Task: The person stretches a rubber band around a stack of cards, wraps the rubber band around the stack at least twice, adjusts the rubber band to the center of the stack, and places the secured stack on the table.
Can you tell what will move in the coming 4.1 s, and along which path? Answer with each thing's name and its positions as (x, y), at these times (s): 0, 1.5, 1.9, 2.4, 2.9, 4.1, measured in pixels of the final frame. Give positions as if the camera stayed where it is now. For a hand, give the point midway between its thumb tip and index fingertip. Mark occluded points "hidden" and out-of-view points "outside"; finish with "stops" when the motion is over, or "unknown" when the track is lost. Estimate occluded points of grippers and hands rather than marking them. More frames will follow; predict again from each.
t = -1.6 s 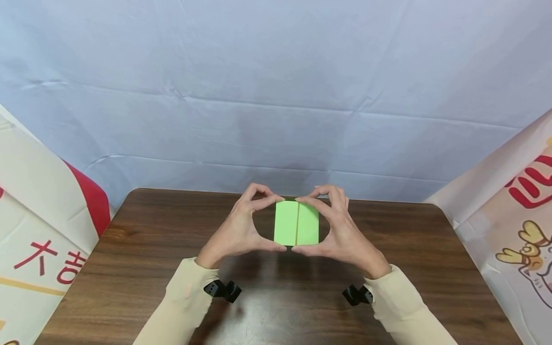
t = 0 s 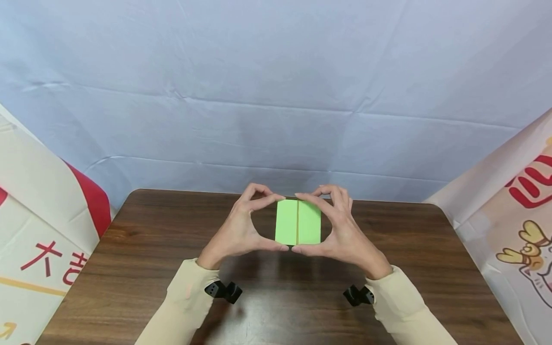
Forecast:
green card stack with rubber band: (298, 222) (298, 220) (297, 221) (293, 220) (287, 227) hidden
left hand: (293, 224) (293, 222) (292, 222) (289, 222) (283, 228) unknown

